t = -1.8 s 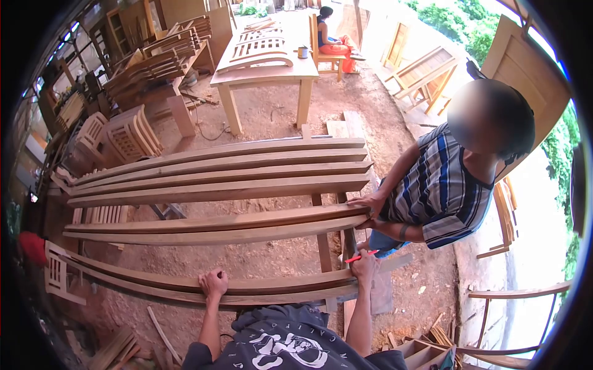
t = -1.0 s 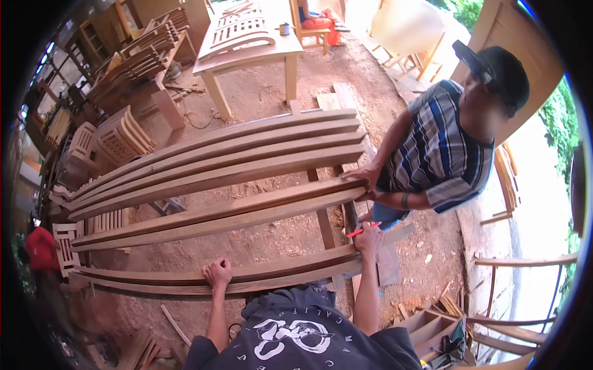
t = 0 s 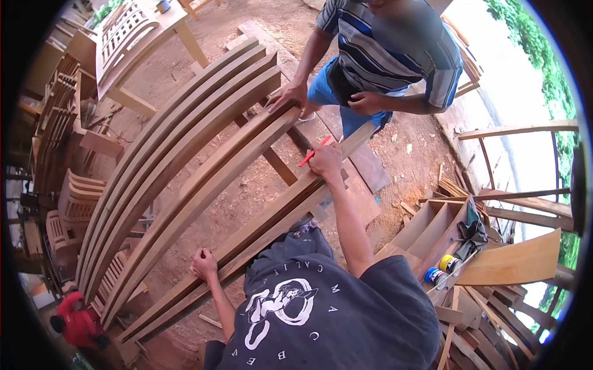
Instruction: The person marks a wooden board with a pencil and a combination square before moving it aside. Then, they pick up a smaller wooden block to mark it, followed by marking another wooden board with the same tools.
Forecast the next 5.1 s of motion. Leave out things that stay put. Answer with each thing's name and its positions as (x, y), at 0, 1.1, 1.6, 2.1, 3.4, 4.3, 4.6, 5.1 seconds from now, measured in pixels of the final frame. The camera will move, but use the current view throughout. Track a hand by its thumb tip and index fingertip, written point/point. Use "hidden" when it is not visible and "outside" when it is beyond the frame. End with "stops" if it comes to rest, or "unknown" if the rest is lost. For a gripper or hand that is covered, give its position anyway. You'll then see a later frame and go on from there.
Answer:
red carpenter pencil: (314, 152) (315, 151) (314, 151) (350, 192) (414, 317) (422, 306) (421, 304) (427, 322)
metal combination square: hidden (423, 301) (423, 301) (423, 301) (423, 301) (423, 301) (423, 301) (420, 319)
long wooden board with a dark-stained end: (241, 238) (241, 238) (247, 215) (250, 200) (227, 196) (217, 193) (223, 192) (238, 199)
left hand: (205, 249)/(206, 251) (205, 250)/(206, 250) (273, 221)/(262, 208) (268, 222)/(254, 219) (267, 220)/(254, 212) (252, 217)/(235, 204) (263, 215)/(249, 203) (315, 185)/(301, 167)
right hand: (311, 151)/(315, 153) (316, 153)/(316, 154) (315, 153)/(316, 153) (344, 187)/(347, 188) (410, 314)/(406, 318) (419, 303)/(415, 305) (422, 303)/(418, 305) (414, 326)/(410, 326)

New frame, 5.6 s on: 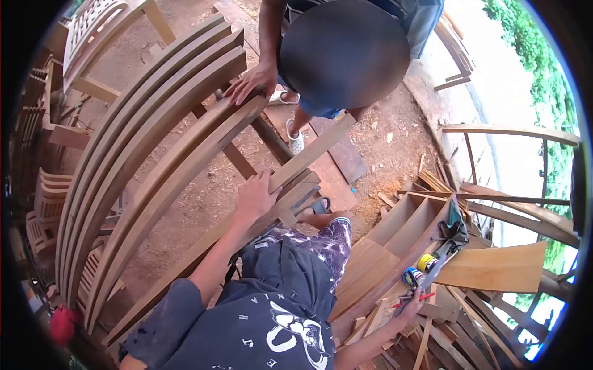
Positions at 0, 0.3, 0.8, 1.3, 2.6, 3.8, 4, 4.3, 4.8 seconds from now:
red carpenter pencil: (417, 299) (396, 218) (369, 153) (376, 154) (359, 157) (335, 147) (335, 144) (339, 136) (343, 139)
metal combination square: (422, 280) (378, 199) (347, 131) (357, 119) (349, 132) (331, 145) (327, 140) (326, 139) (334, 142)
long wooden board with a dark-stained end: (227, 225) (229, 215) (273, 174) (296, 174) (292, 170) (202, 218) (201, 217) (237, 182) (247, 177)
left hand: (280, 189)/(270, 172) (278, 190)/(268, 173) (274, 191)/(265, 172) (274, 194)/(267, 177) (275, 191)/(269, 174) (271, 164)/(248, 162) (265, 155)/(242, 157) (263, 153)/(246, 160) (265, 154)/(251, 157)
right hand: (421, 289)/(419, 287) (390, 213)/(390, 212) (363, 153)/(363, 150) (370, 155)/(368, 153) (347, 155)/(349, 156) (337, 130)/(329, 139) (334, 126)/(328, 136) (331, 126)/(325, 133) (335, 128)/(331, 138)

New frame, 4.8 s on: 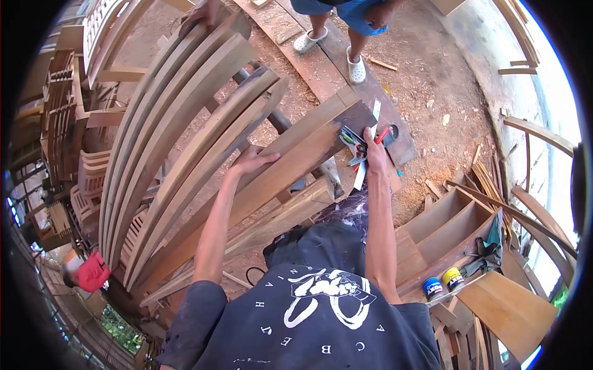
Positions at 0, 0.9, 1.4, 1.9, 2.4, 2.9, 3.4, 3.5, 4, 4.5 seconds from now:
red carpenter pencil: (376, 142) (396, 157) (417, 170) (393, 175) (380, 175) (380, 175) (384, 171) stops
metal combination square: (362, 148) (376, 166) (401, 179) (380, 181) (369, 179) (369, 177) (372, 175) (372, 173) stops
long wooden board with a dark-stained end: (261, 180) (313, 153) (315, 149) (330, 135) (331, 128) (325, 133) (321, 129) (320, 130) (305, 144) (305, 144)
left hand: (280, 158)/(270, 154) (318, 171)/(321, 154) (327, 148)/(330, 122) (352, 142)/(347, 108) (357, 139)/(344, 106) (353, 136)/(342, 108) (355, 134)/(344, 108) (356, 134)/(342, 106) (348, 144)/(311, 124) (352, 146)/(314, 129)
right hand: (367, 128)/(362, 137) (382, 149)/(373, 147) (410, 161)/(398, 161) (386, 168)/(377, 167) (373, 169)/(365, 168) (374, 168)/(366, 167) (378, 165)/(370, 163) (377, 165)/(368, 163) (376, 168)/(366, 171) (378, 167)/(370, 169)

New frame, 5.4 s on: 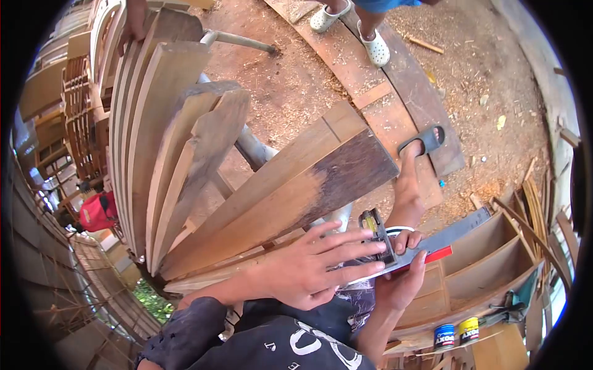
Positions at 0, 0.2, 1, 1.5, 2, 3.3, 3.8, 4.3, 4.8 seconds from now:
red carpenter pencil: (426, 259) (419, 267) (391, 251) (397, 247) (406, 248) (408, 246) (407, 247) (425, 249) (408, 245)
metal combination square: (398, 252) (379, 266) (318, 160) (325, 160) (340, 170) (339, 168) (338, 166) (330, 159) (330, 159)
left hand: (338, 277)/(372, 249) (316, 295)/(353, 264) (296, 170)/(267, 134) (312, 168)/(306, 145) (314, 161)/(304, 139) (319, 167)/(305, 141) (352, 181)/(309, 142) stops
right hand: (429, 248)/(412, 244) (425, 260)/(404, 254) (393, 227)/(384, 212) (384, 232)/(380, 221) (386, 233)/(385, 223) (385, 232)/(385, 225) (387, 231)/(387, 226) (425, 235)/(422, 226) (397, 229)/(400, 228)

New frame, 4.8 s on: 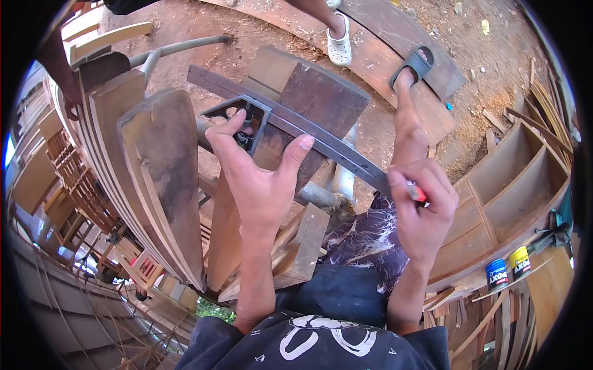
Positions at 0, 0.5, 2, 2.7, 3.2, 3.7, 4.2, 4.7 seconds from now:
red carpenter pencil: (417, 193) (421, 172) (426, 174) (375, 167) (365, 146) (369, 157) (397, 184) (388, 153)
metal combination square: (276, 120) (273, 118) (279, 120) (274, 115) (268, 111) stops
right hand: (396, 176)/(400, 174) (456, 197)/(429, 151) (421, 192)/(419, 169) (365, 158)/(359, 143) (340, 132)/(335, 116) (352, 143)/(343, 126) (377, 165)/(371, 151) (359, 135)/(355, 116)

